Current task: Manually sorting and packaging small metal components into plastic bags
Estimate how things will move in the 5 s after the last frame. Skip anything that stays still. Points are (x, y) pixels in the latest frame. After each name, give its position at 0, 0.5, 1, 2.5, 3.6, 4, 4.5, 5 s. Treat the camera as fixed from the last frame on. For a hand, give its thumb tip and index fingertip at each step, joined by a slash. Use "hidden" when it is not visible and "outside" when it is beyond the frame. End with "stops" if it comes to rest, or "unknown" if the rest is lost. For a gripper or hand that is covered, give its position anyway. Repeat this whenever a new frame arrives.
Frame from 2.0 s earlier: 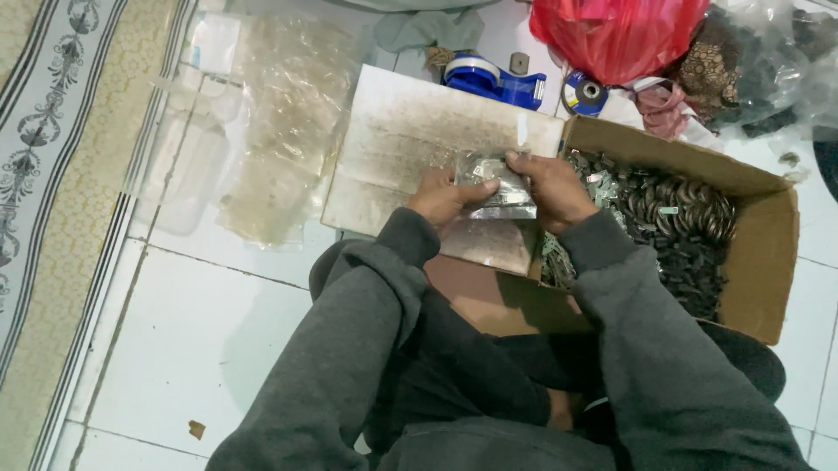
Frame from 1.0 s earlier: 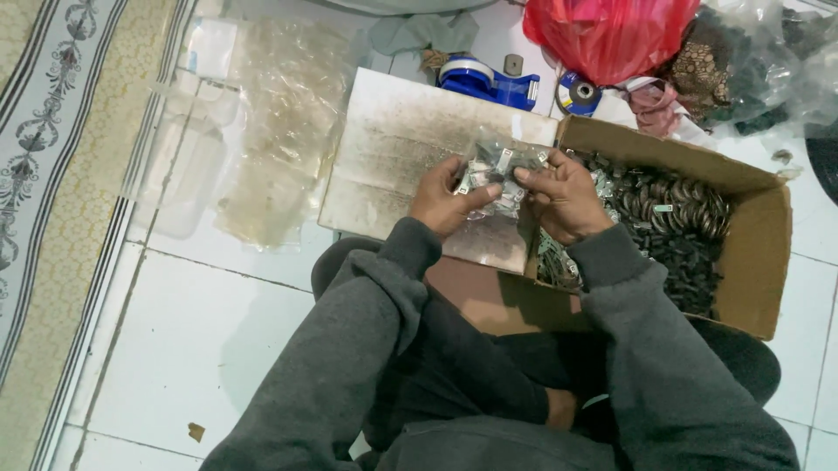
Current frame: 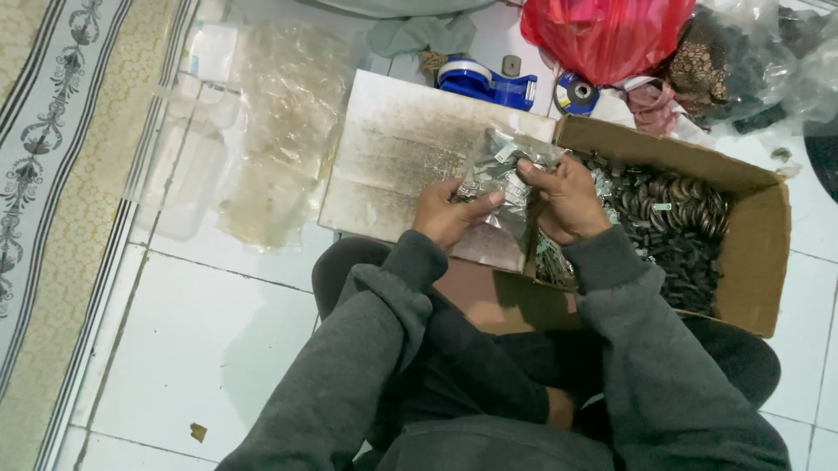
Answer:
clear plastic bag of metal parts: (505, 173) (504, 176) (472, 179) (475, 195) (477, 183) stops
left hand: (511, 194)/(484, 185) (483, 175)/(456, 159) (478, 156)/(468, 147) (484, 212)/(482, 180) (467, 202)/(469, 154) (473, 217)/(472, 157) (476, 229)/(473, 157) (478, 227)/(473, 157)
right hand: (512, 161)/(525, 149) (514, 159)/(524, 146) (543, 155)/(528, 138) (481, 186)/(507, 141) (483, 211)/(474, 163) (492, 224)/(471, 167) (488, 226)/(471, 165) (496, 233)/(474, 164)

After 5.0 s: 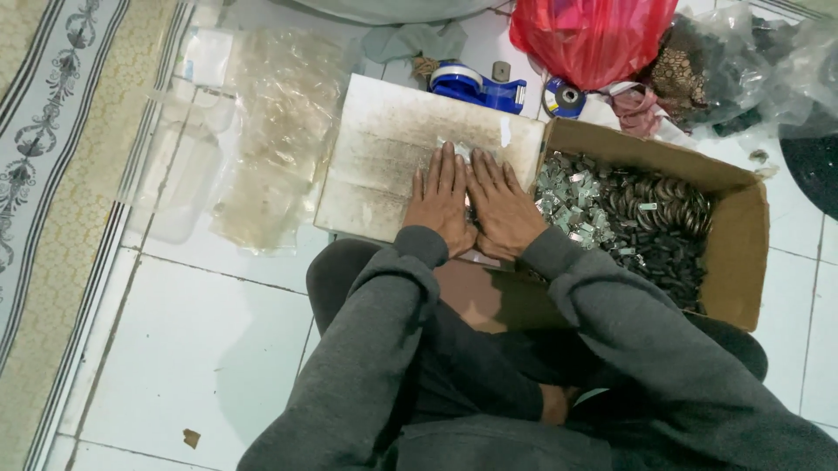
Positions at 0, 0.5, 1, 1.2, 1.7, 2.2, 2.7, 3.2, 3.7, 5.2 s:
clear plastic bag of metal parts: (466, 177) (462, 170) (458, 171) (458, 172) (464, 183) (467, 187) (468, 186) (468, 183) (466, 186) (487, 146)
left hand: (468, 225)/(461, 158) (460, 234)/(465, 186) (454, 242)/(466, 194) (453, 245)/(466, 193) (441, 161)/(413, 159) (442, 174)/(431, 175) (448, 166)/(430, 171) (437, 164)/(421, 161) (459, 220)/(460, 146) (491, 139)/(480, 140)
right hand: (485, 231)/(462, 164) (488, 239)/(462, 166) (489, 240)/(464, 166) (486, 242)/(462, 166) (504, 189)/(528, 138) (497, 173)/(516, 156) (499, 173)/(520, 156) (510, 176)/(527, 155) (453, 202)/(471, 146) (522, 85)/(490, 100)

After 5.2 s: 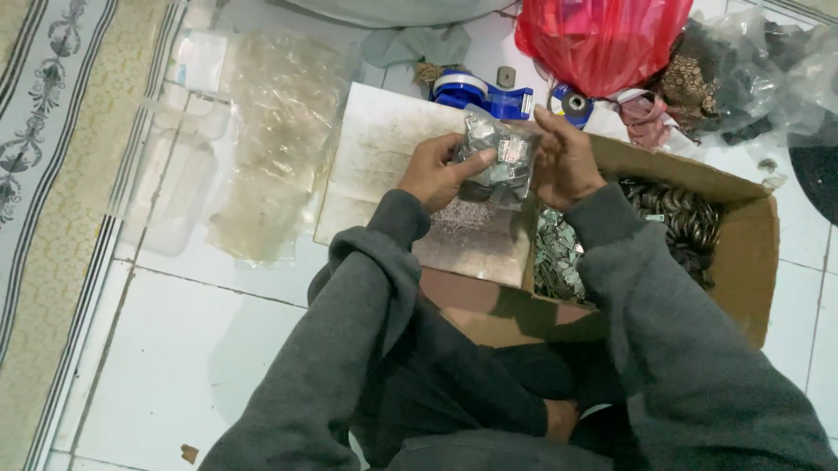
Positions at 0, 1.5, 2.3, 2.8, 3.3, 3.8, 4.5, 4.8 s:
clear plastic bag of metal parts: (498, 157) (358, 150) (182, 151) (185, 147) (197, 144) (242, 180) (235, 176) (230, 177)
left hand: (504, 152)/(490, 150) (346, 167)/(328, 145) (177, 177)/(141, 177) (183, 167)/(155, 172) (193, 160)/(168, 166) (231, 195)/(238, 199) (231, 200)/(207, 199) (226, 199)/(212, 199)
right hand: (537, 94)/(501, 108) (356, 158)/(362, 139) (199, 158)/(208, 129) (222, 178)/(207, 128) (226, 179)/(214, 128) (272, 184)/(248, 156) (280, 203)/(259, 189) (277, 211)/(246, 187)

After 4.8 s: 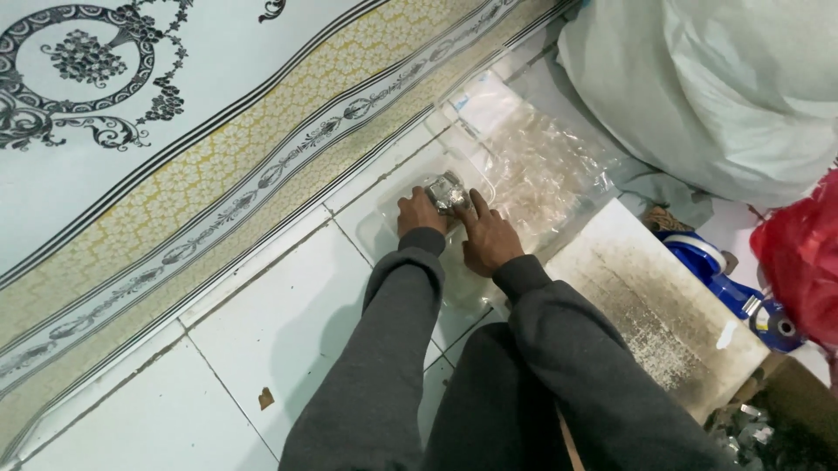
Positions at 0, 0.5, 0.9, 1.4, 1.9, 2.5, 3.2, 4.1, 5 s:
handful of small flat metal clips: hidden hidden hidden hidden hidden hidden (748, 451) (679, 340) (649, 333)
left hand: (434, 210)/(424, 203) (503, 227)/(494, 221) (630, 332)/(618, 320) (752, 446)/(740, 420) (717, 453)/(727, 444) (695, 433)/(706, 427) (726, 427)/(726, 420) (676, 331)/(672, 320) (682, 339)/(690, 330)
right hand: (467, 245)/(457, 211) (519, 260)/(512, 230) (641, 371)/(649, 339) outside outside (716, 460)/(723, 435) (767, 454)/(768, 450) (690, 353)/(696, 344) (740, 373)/(736, 349)

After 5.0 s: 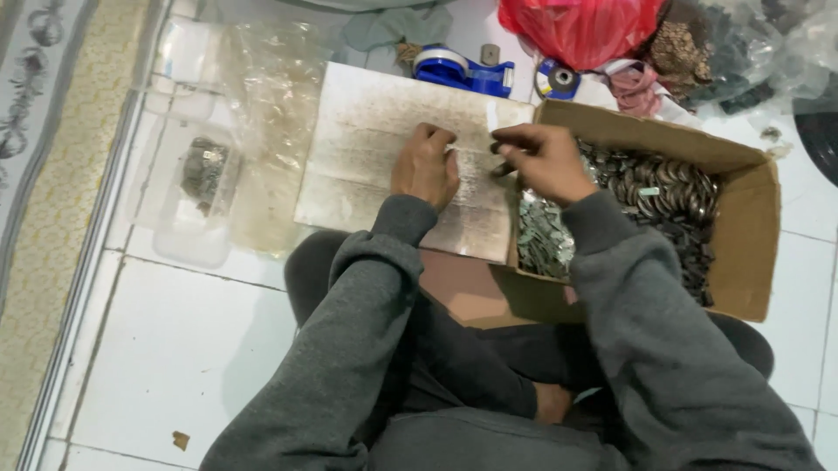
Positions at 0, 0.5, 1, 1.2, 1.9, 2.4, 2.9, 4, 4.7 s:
handful of small flat metal clips: hidden hidden hidden hidden (586, 200) (586, 204) (599, 172) (439, 161) hidden
left hand: (450, 152)/(454, 140) (569, 203)/(576, 198) (562, 215)/(562, 207) (568, 223)/(569, 211) (580, 195)/(579, 188) (580, 200)/(578, 190) (594, 164)/(589, 152) (414, 159)/(420, 141) (562, 225)/(558, 229)
right hand: (505, 148)/(494, 131) (592, 213)/(588, 188) (577, 232)/(577, 204) (574, 232)/(580, 213) (602, 201)/(598, 196) (595, 200)/(594, 190) (608, 170)/(612, 159) (463, 165)/(452, 149) (583, 212)/(584, 206)

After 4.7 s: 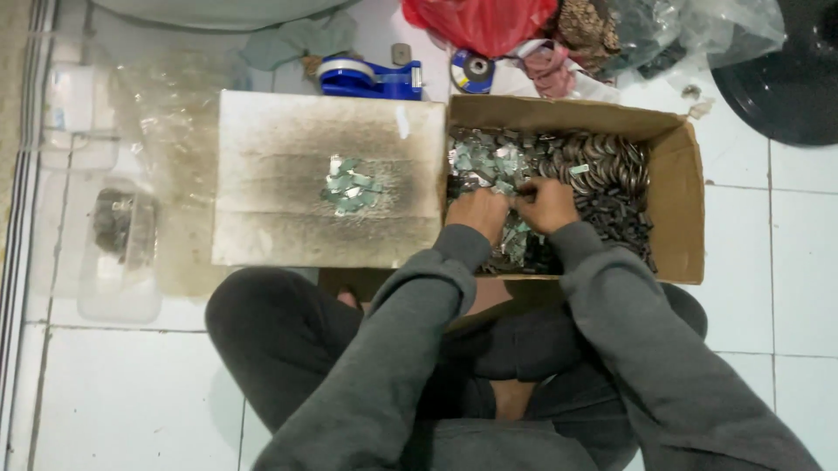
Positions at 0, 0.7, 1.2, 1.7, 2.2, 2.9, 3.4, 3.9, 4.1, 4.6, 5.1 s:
left hand: (497, 214)/(493, 218) (482, 203)/(481, 209) (483, 225)/(480, 232) (488, 223)/(485, 235) (491, 223)/(487, 229) (485, 228)/(485, 236) (487, 236)/(487, 241) (476, 156)/(470, 139) (478, 147)/(467, 136) (476, 163)/(472, 137) (483, 169)/(479, 142)
right hand: (518, 197)/(519, 190) (534, 184)/(536, 180) (518, 228)/(514, 220) (512, 252)/(515, 243) (517, 237)/(514, 200) (510, 226)/(507, 215) (517, 191)/(517, 183) (502, 176)/(497, 144) (497, 168)/(491, 146) (500, 172)/(494, 148) (496, 175)/(501, 148)

